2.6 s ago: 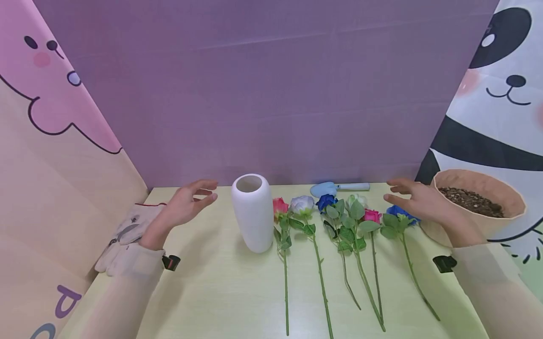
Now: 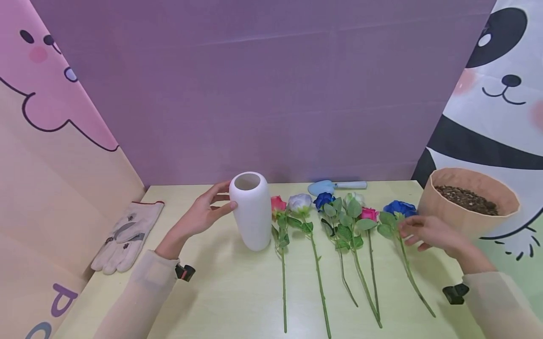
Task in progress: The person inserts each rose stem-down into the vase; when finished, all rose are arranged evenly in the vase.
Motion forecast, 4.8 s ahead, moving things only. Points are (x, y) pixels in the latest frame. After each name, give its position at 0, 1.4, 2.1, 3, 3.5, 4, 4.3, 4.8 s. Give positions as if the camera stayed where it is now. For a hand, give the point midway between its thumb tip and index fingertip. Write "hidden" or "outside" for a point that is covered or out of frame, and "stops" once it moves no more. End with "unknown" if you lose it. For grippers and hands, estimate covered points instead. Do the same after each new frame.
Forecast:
large blue rose: (396, 220) (396, 220) (396, 219) (394, 195) (402, 179) (400, 170) (394, 165) (385, 158)
right hand: (405, 225) (408, 242) (405, 238) (395, 214) (393, 200) (385, 187) (377, 182) (364, 174)

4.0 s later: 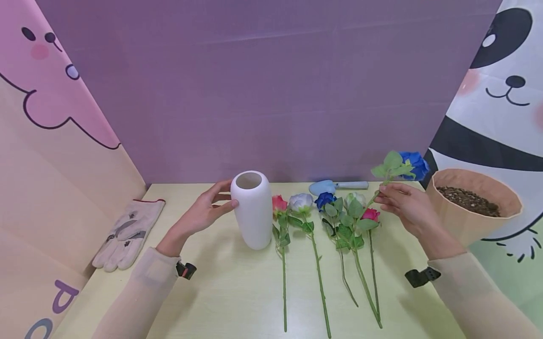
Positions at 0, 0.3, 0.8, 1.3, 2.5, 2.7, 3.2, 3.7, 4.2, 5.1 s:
large blue rose: (402, 170) (396, 166) (387, 158) (378, 150) (358, 138) (357, 137) (353, 138) (340, 137) (320, 139) (315, 141)
right hand: (386, 188) (379, 182) (366, 174) (357, 165) (339, 148) (337, 147) (331, 145) (316, 149) (298, 157) (292, 157)

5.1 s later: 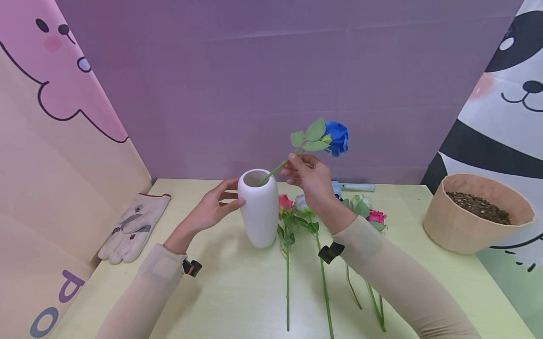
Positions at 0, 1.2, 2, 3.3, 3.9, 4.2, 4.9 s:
large blue rose: (323, 141) (289, 127) (273, 133) (249, 164) stops
right hand: (300, 157) (286, 163) (278, 172) (289, 175) (309, 180) (317, 183) (341, 195)

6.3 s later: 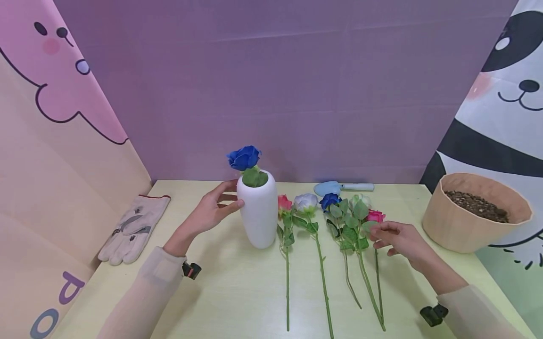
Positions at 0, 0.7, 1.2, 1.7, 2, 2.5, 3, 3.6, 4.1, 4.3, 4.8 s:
hot pink rose: (375, 219) (375, 219) (375, 219) (375, 219) (375, 221) (378, 222) (386, 217) (391, 202) (392, 187) (396, 183) (398, 173)
right hand: (376, 228) (383, 238) (385, 246) (382, 248) (380, 251) (385, 249) (390, 241) (388, 226) (382, 210) (380, 205) (376, 194)

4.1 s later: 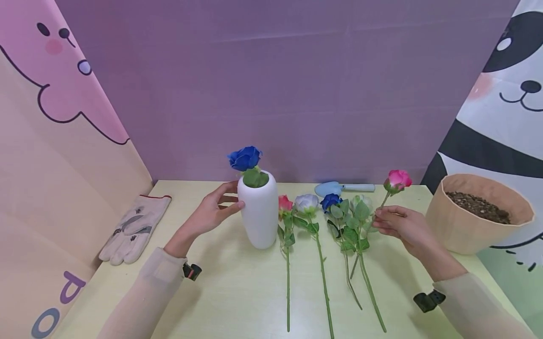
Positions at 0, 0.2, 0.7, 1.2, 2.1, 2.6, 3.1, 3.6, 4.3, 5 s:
hot pink rose: (393, 187) (396, 184) (399, 174) (395, 166) (388, 150) (383, 140) (382, 134) (370, 127) (331, 128) (301, 129)
right hand: (382, 211) (381, 206) (377, 195) (368, 185) (355, 165) (351, 156) (347, 148) (332, 146) (304, 155) (289, 162)

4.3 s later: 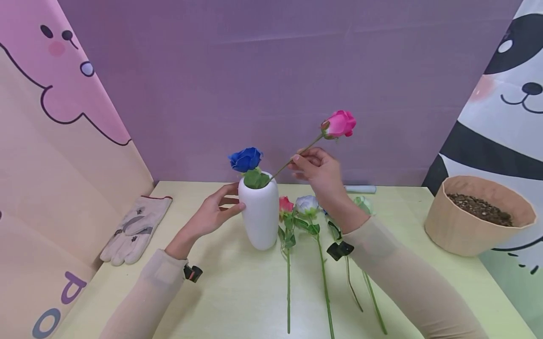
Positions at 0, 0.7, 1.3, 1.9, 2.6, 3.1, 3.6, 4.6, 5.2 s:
hot pink rose: (332, 129) (302, 131) (286, 134) (270, 138) (261, 168) stops
right hand: (305, 156) (289, 163) (282, 168) (277, 174) (283, 174) (295, 177) (315, 181) (347, 201) (362, 219)

